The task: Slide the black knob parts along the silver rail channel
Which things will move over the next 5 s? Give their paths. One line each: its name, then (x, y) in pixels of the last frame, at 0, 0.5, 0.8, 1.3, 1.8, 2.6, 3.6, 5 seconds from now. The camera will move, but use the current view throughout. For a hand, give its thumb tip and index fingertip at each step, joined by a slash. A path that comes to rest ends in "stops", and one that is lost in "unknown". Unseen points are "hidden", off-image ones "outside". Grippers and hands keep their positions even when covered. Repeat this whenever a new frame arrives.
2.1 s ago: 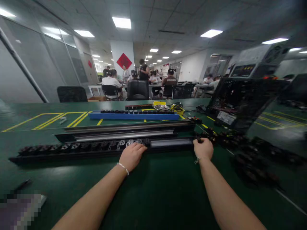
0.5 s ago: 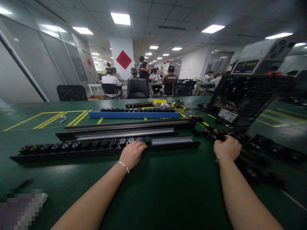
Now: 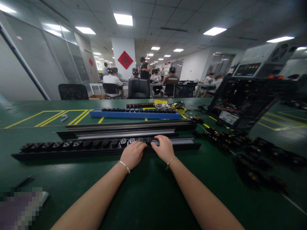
black plastic knob part: (149, 141) (150, 141) (150, 141) (150, 141) (150, 141) (151, 141) (154, 140) (162, 140)
right hand: (153, 143)/(154, 138) (148, 142)/(151, 141) (148, 143)/(151, 141) (149, 142)/(151, 141) (149, 142)/(151, 141) (150, 142)/(153, 142) (153, 141)/(156, 140) (160, 141)/(164, 139)

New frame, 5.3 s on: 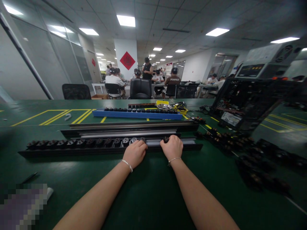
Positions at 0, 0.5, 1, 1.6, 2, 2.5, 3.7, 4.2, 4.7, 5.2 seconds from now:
black plastic knob part: (166, 139) (169, 141) (170, 140) (175, 140) (178, 140) (179, 140) (177, 139) (177, 138) (177, 138) (180, 138)
left hand: (144, 148)/(146, 150) (144, 148)/(146, 149) (144, 148)/(147, 149) (144, 148)/(147, 150) (144, 148)/(146, 150) (144, 148)/(147, 150) (144, 149)/(151, 145) stops
right hand: (164, 140)/(168, 139) (167, 142)/(170, 142) (168, 141)/(171, 144) (173, 141)/(175, 143) (176, 141)/(178, 143) (177, 141)/(179, 143) (175, 140)/(177, 142) (175, 139)/(177, 141) (175, 139)/(177, 141) (178, 139)/(179, 139)

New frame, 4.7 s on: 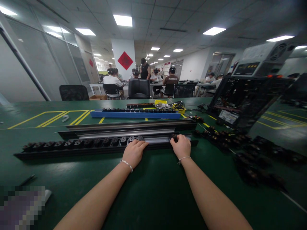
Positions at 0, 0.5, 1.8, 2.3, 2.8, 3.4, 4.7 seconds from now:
black plastic knob part: (175, 137) (178, 137) (185, 137) (188, 137) (191, 137) (195, 137) (209, 140)
right hand: (173, 138)/(175, 140) (175, 138)/(177, 138) (182, 137)/(183, 139) (185, 137)/(187, 139) (188, 137)/(190, 138) (192, 137)/(194, 137) (206, 141)/(210, 142)

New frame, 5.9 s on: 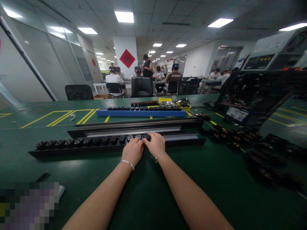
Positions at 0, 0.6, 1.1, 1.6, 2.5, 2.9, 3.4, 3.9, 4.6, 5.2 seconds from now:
black plastic knob part: (147, 137) (150, 138) (154, 137) (157, 136) (162, 137) (162, 138) (163, 137) (168, 136) (171, 136) (175, 136)
right hand: (145, 139)/(147, 136) (148, 138)/(151, 138) (153, 138)/(154, 137) (155, 137)/(157, 136) (159, 138)/(162, 137) (159, 138)/(163, 140) (162, 138)/(165, 138) (166, 138)/(168, 139) (169, 137)/(171, 138) (173, 137)/(174, 138)

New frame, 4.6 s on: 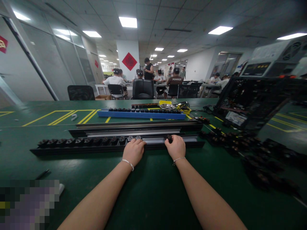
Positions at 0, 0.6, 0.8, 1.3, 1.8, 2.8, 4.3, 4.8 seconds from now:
black plastic knob part: (170, 138) (173, 138) (177, 138) (177, 138) (178, 138) (179, 138) (187, 138) (190, 138)
right hand: (168, 139)/(170, 140) (172, 139)/(173, 140) (175, 139)/(177, 139) (176, 139)/(177, 140) (176, 139)/(178, 138) (178, 139)/(180, 137) (185, 139)/(187, 139) (189, 139)/(190, 139)

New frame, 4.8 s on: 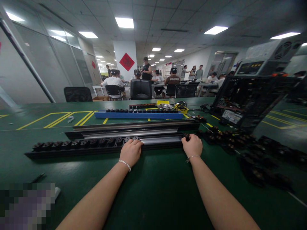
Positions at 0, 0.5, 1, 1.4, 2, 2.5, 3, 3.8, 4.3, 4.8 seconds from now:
black plastic knob part: (187, 137) (190, 136) (192, 136) (194, 137) (197, 136) (200, 137) (202, 137) (213, 138) (223, 149) (221, 146)
right hand: (185, 138)/(187, 138) (188, 138)/(189, 138) (190, 138)/(191, 138) (192, 138)/(193, 138) (195, 137)/(197, 137) (197, 138)/(199, 137) (199, 137)/(202, 137) (209, 138)/(211, 139) (217, 148)/(221, 149) (218, 145)/(218, 142)

